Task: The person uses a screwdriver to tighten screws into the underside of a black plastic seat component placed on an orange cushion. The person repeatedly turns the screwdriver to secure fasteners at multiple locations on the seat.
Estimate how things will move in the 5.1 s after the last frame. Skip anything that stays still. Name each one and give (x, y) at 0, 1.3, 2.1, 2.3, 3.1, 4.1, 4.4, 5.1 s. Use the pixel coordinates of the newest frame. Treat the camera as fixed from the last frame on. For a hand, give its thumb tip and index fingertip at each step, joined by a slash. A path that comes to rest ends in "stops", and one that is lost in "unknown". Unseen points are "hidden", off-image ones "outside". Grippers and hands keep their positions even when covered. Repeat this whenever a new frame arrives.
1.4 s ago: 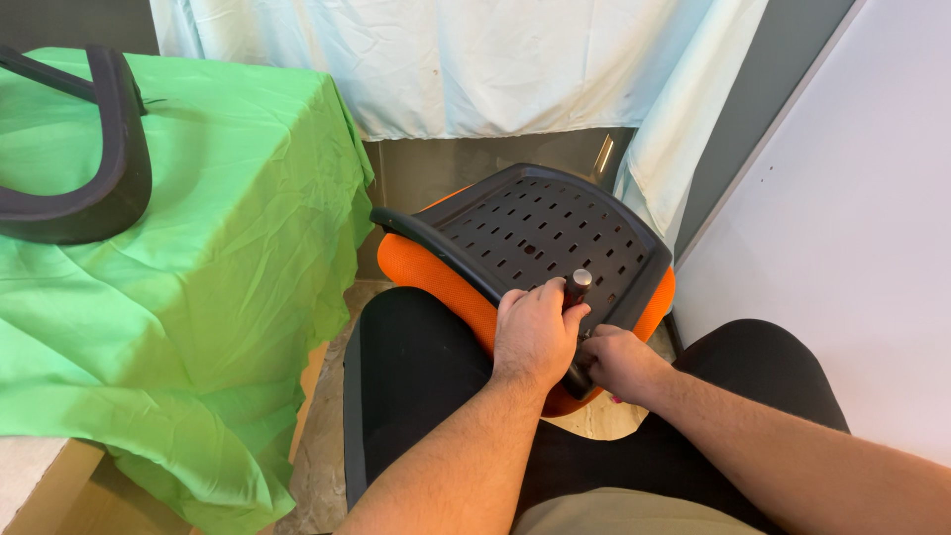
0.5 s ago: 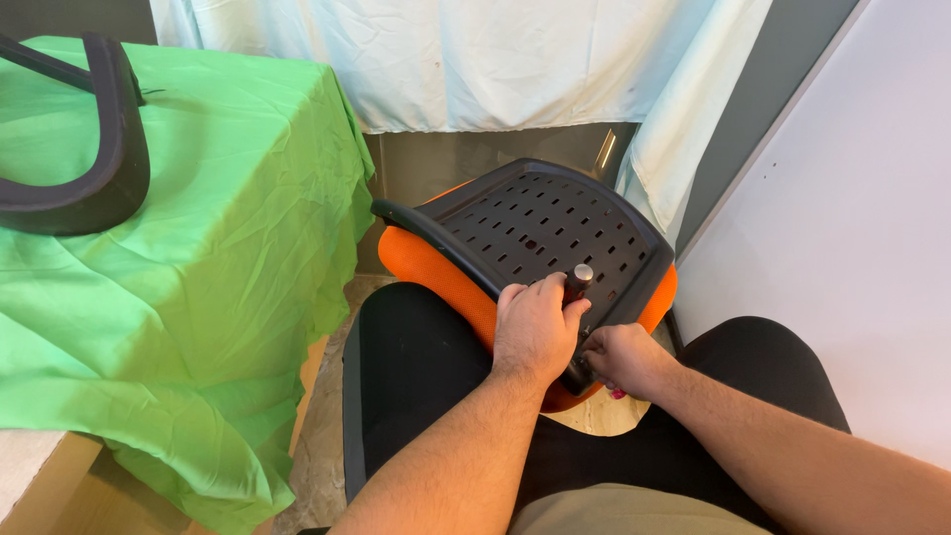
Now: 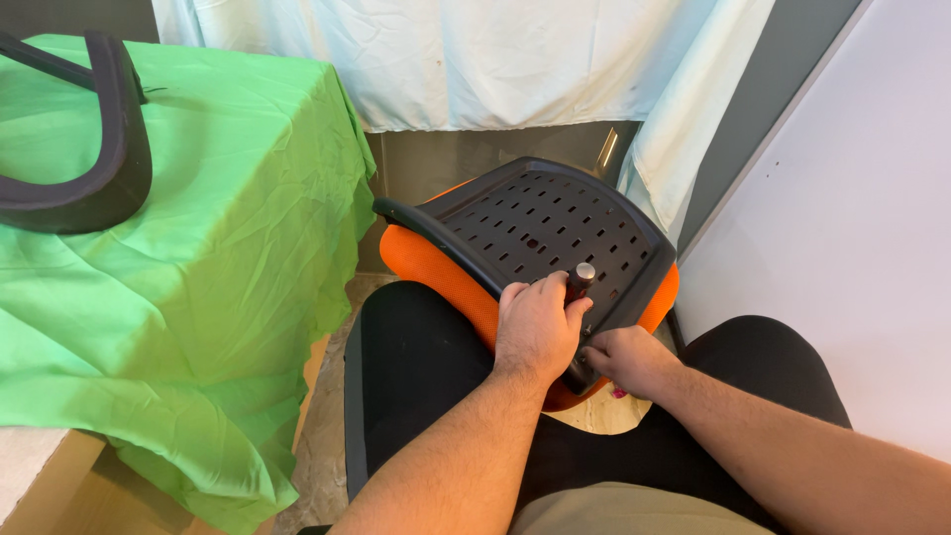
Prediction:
red and black screwdriver: (576, 288) (661, 287) (650, 289) (639, 286) (616, 284) (617, 291) stops
left hand: (587, 300)/(571, 294) (572, 353)/(568, 352) (570, 356)/(569, 352) (569, 357)/(570, 354) (573, 344)/(571, 344) (620, 315)/(610, 292) stops
right hand: (588, 351)/(598, 367) (650, 291)/(674, 273) (643, 288)/(659, 267) (623, 293)/(639, 266) (619, 276)/(620, 240) (644, 261)/(626, 254) (642, 268)/(627, 259) (650, 266)/(625, 258)

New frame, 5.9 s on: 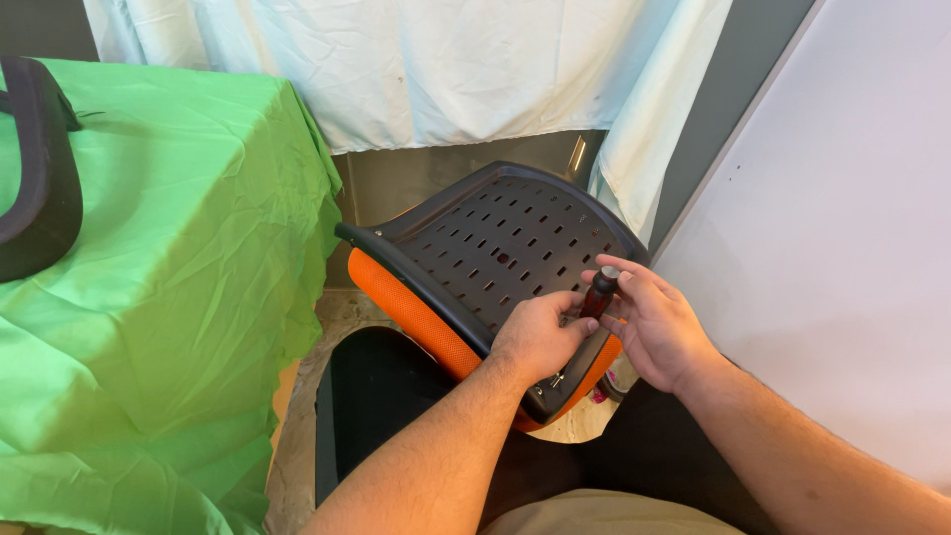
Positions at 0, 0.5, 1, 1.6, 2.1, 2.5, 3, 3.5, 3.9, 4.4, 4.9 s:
right hand: (628, 278)/(603, 266) (616, 279)/(601, 271) (612, 275)/(603, 270) (600, 279)/(596, 263) (606, 279)/(591, 264) (619, 274)/(609, 272) (620, 278)/(597, 275) (623, 278)/(595, 274) (617, 283)/(605, 275) stops

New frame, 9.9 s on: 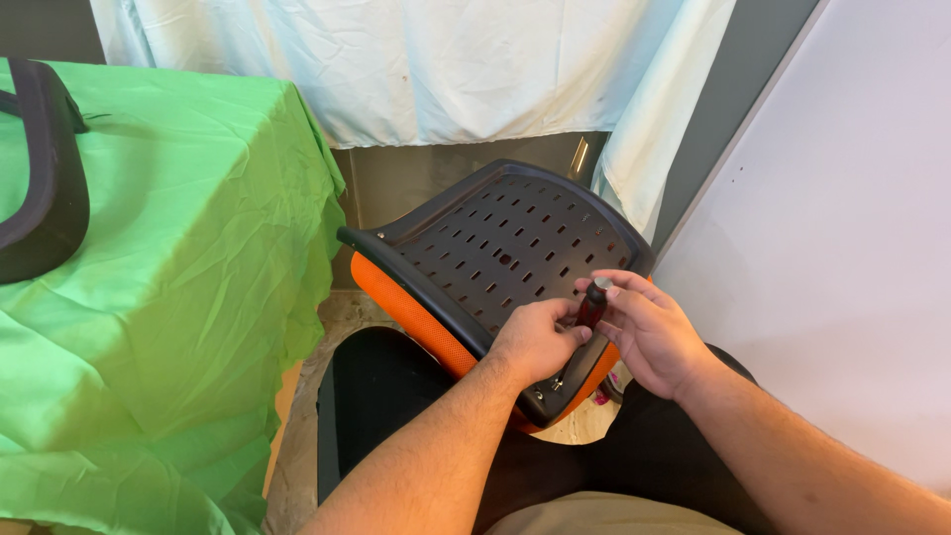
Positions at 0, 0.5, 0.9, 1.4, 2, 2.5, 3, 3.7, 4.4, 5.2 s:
red and black screwdriver: (590, 312) (591, 315) (590, 311) (592, 315) (592, 314) (593, 313) (591, 314) (588, 314) (561, 325) (563, 322)
left hand: (588, 337)/(585, 315) (592, 341)/(581, 321) (591, 332)/(587, 313) (594, 342)/(586, 319) (595, 340)/(585, 318) (589, 334)/(586, 307) (589, 329)/(587, 313) (593, 331)/(583, 307) (509, 310)/(498, 289) (524, 320)/(516, 317)
right hand: (613, 292)/(598, 278) (609, 287)/(601, 284) (622, 290)/(600, 276) (613, 289)/(602, 282) (613, 286)/(602, 281) (621, 286)/(594, 280) (621, 290)/(596, 278) (603, 307)/(590, 281) (551, 322)/(539, 296) (551, 326)/(539, 303)

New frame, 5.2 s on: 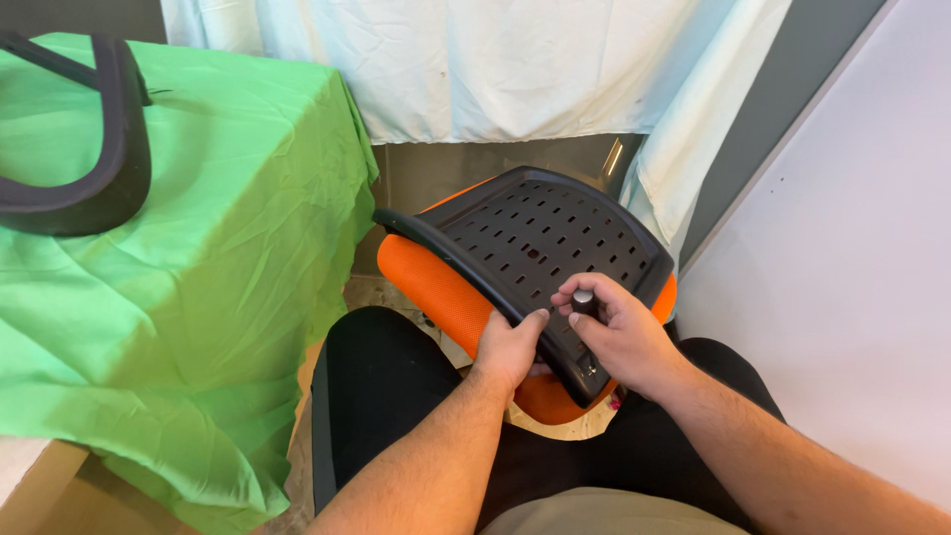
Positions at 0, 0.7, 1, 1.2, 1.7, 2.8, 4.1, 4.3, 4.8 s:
red and black screwdriver: (582, 312) (624, 306) (624, 312) (616, 312) (615, 309) (609, 311) stops
left hand: (544, 310)/(536, 308) (526, 301)/(489, 297) (524, 298)/(488, 296) (528, 298)/(480, 274) (624, 343)/(604, 306) (608, 334)/(607, 309) (600, 337)/(597, 313) stops
right hand: (571, 316)/(560, 293) (647, 295)/(632, 256) (645, 295)/(640, 260) (631, 290)/(639, 250) (635, 283)/(622, 258) (632, 289)/(617, 280) (632, 292)/(614, 282) (635, 295)/(609, 281) (622, 295)/(614, 281)

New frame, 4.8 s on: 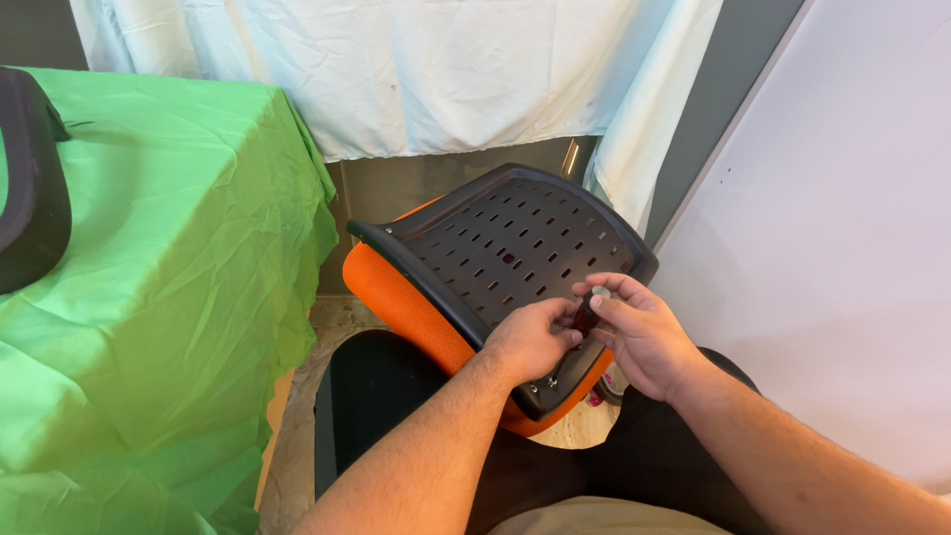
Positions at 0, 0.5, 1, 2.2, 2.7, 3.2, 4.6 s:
left hand: (580, 338)/(581, 313) (583, 341)/(573, 320) (586, 347)/(576, 313) (590, 338)/(581, 315) (597, 331)/(581, 306) (589, 334)/(589, 318) (591, 347)/(580, 318)

